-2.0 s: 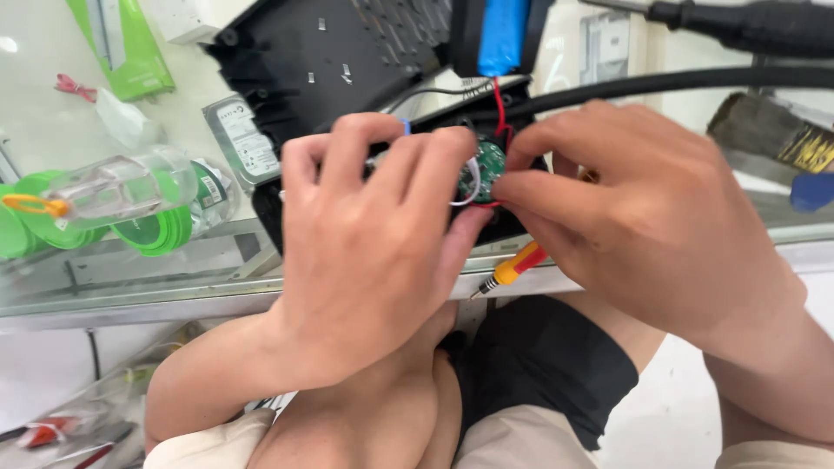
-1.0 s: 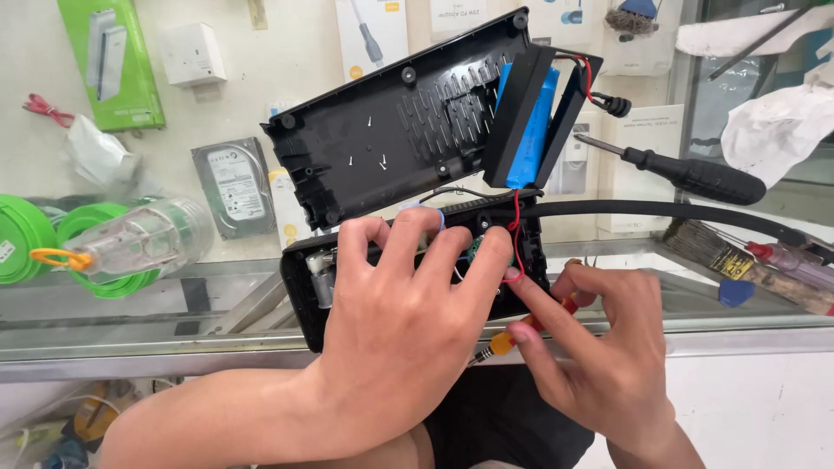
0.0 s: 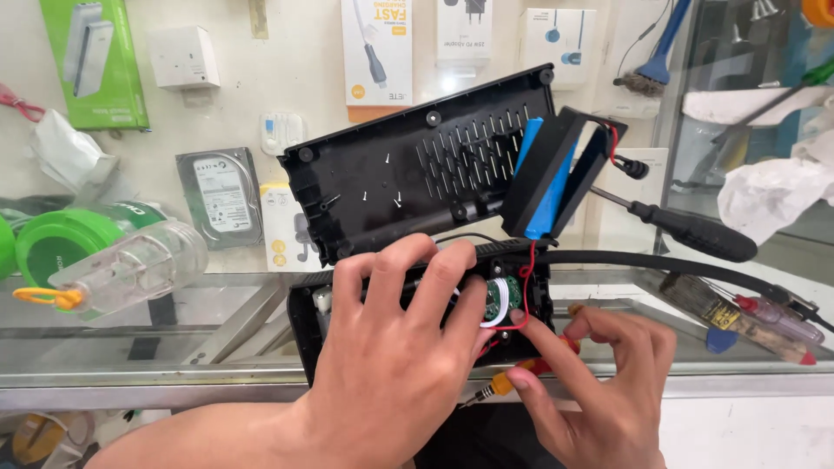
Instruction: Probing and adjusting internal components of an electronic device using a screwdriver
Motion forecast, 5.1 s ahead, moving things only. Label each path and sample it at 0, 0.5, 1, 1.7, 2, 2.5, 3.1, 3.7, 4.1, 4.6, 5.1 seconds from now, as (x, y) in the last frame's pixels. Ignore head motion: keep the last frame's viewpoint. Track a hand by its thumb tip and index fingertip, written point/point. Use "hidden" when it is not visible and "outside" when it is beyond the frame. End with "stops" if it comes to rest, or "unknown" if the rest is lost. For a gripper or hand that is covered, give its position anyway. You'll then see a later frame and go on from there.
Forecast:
small green circuit board: (503, 300) (498, 292) (496, 288) (496, 288) (495, 287) (493, 286) (495, 285) (494, 286) (492, 283) (486, 261) hidden
left hand: (488, 298)/(464, 292) (471, 277)/(455, 285) (461, 268)/(453, 279) (459, 264)/(458, 273) (454, 260)/(454, 270) (454, 253)/(454, 266) (458, 252)/(455, 270) (466, 258)/(458, 270) (458, 256)/(459, 282) (468, 259)/(460, 292) (477, 265)/(468, 287)
right hand: (517, 366)/(524, 315) (517, 357)/(526, 307) (511, 376)/(522, 312) (511, 370)/(526, 314) (511, 368)/(528, 314) (508, 372)/(529, 312) (497, 370)/(524, 312) (504, 371)/(521, 313) (503, 367)/(521, 310) (524, 366)/(536, 319) (520, 365)/(523, 314)

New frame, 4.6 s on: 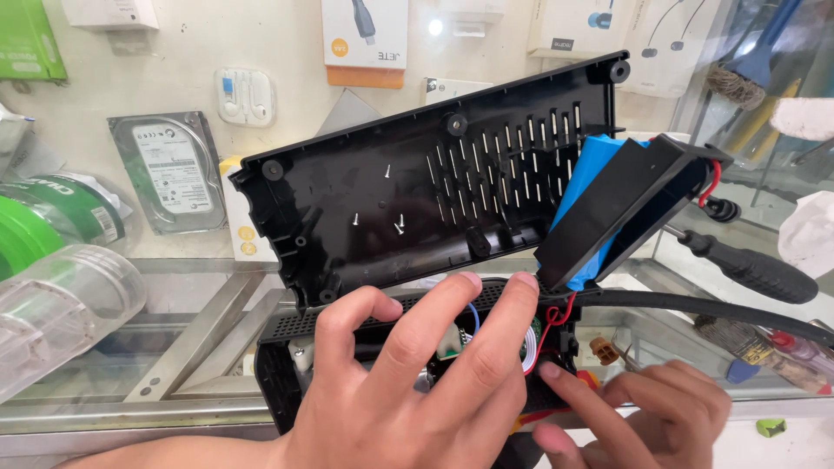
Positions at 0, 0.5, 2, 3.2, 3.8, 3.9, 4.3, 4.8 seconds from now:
left hand: (512, 342)/(492, 371) (523, 350)/(503, 363) (528, 372)/(530, 331) (520, 336)/(546, 300) (559, 395)/(548, 334) (568, 402)/(545, 339) (540, 369)/(532, 347) (522, 395)/(508, 351)
right hand: (549, 425)/(560, 362) (547, 428)/(545, 354) (528, 417)/(551, 324) (539, 342)/(567, 349) (559, 438)/(547, 354) (563, 443)/(554, 365) (627, 420)/(634, 366) (758, 439)/(715, 373)

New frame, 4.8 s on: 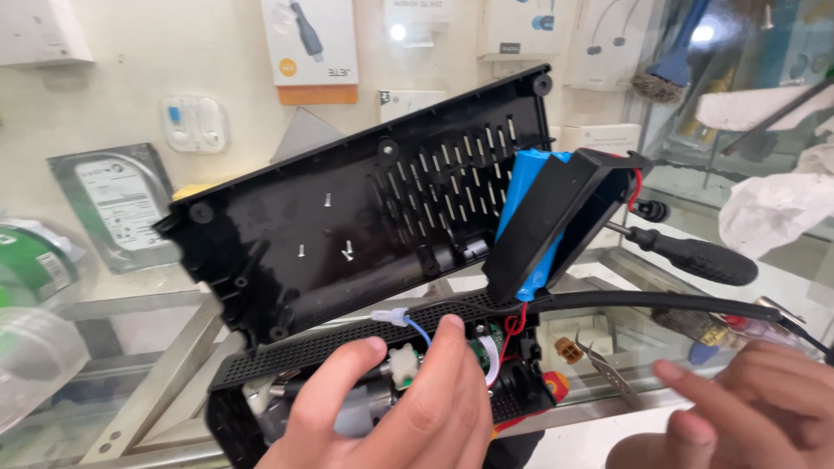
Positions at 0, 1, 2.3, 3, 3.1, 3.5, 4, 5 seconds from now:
clear-handled screwdriver with red collar: (745, 326) (745, 326) (789, 342) outside (829, 434) (629, 406) (388, 296) (500, 298)
small silver screw: (327, 199) (327, 199) (327, 199) (327, 199) (327, 199) (327, 199) (327, 199) (389, 212)
small green circuit board: (485, 347) (473, 382) (495, 373) (483, 381) (468, 375) (457, 360) (449, 357) (443, 361)
left hand: (468, 409)/(456, 364) (465, 454)/(454, 400) (499, 391)/(436, 447) (492, 422)/(438, 451) (478, 431)/(451, 419) (467, 409)/(435, 426) (435, 400)/(435, 423) (452, 408)/(429, 426)
right hand: (705, 423)/(667, 359) (773, 343)/(784, 338) (757, 330)/(752, 322) (831, 417)/(820, 398) outside/(827, 447) (664, 434)/(623, 383) (418, 331)/(360, 301) (529, 312)/(499, 299)

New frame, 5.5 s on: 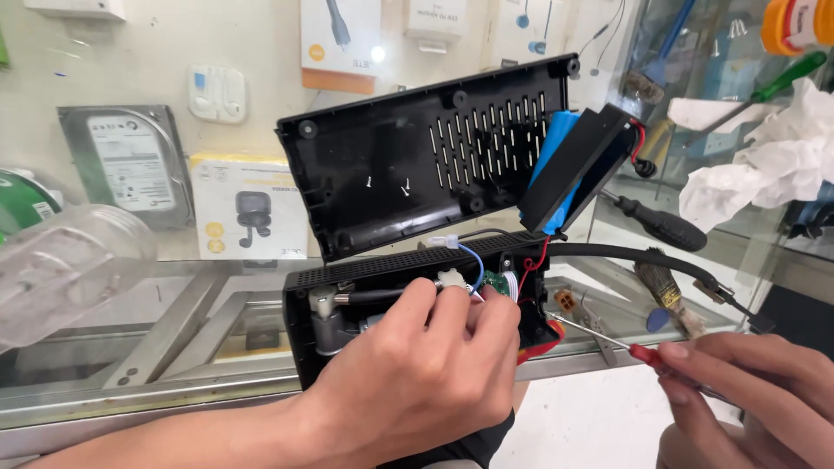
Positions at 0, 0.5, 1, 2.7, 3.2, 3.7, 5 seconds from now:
clear-handled screwdriver with red collar: (654, 360) (609, 332) (608, 328) hidden hidden (579, 339) hidden
small silver screw: (551, 317) (527, 304) hidden hidden hidden hidden hidden
small green circuit board: (498, 283) (487, 279) (475, 275) (474, 274) (477, 274) stops
left hand: (492, 317)/(478, 316) (492, 294)/(467, 314) (476, 288)/(456, 356) (474, 287)/(453, 358) (479, 285)/(454, 337) (483, 287)/(460, 335) (482, 286)/(460, 331)
right hand: (671, 358)/(666, 342) (622, 338)/(624, 317) (621, 328)/(618, 316) unknown

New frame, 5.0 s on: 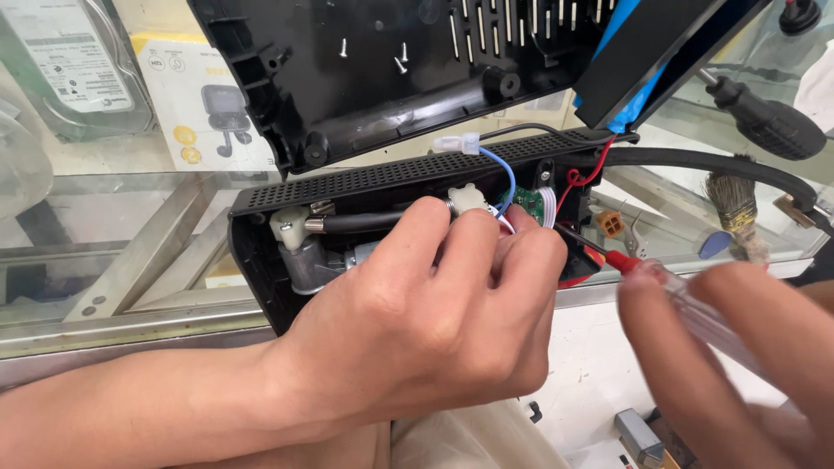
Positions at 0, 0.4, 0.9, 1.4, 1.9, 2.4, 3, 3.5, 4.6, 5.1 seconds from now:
clear-handled screwdriver with red collar: hidden (651, 283) (642, 279) (641, 284) (654, 283) (656, 283) (660, 282) (668, 282) (665, 268) (669, 273)
small green circuit board: (529, 205) (530, 201) (535, 202) (543, 205) (577, 214) (577, 204) (582, 198) (578, 192) (583, 183) (606, 185)
left hand: (530, 221)/(492, 281) (532, 227)/(489, 279) (539, 223)/(490, 284) (570, 217)/(511, 275) (548, 186)/(496, 268) (540, 167)/(499, 249) (547, 160)/(498, 256) (543, 159)/(495, 262) (555, 152)/(495, 258) (531, 123)/(510, 227)

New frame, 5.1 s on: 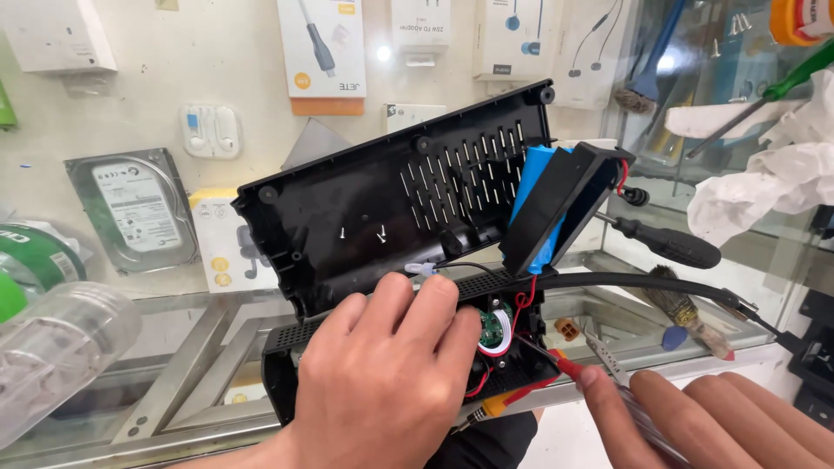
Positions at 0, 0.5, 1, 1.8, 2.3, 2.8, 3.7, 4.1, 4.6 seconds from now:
right hand: (596, 375)/(611, 387) (595, 363)/(622, 384) (600, 381)/(593, 375) (576, 386)/(608, 366) (582, 393)/(610, 350) (588, 358)/(623, 401) (583, 394)/(588, 358) (587, 387)/(601, 374) (573, 393)/(582, 372)

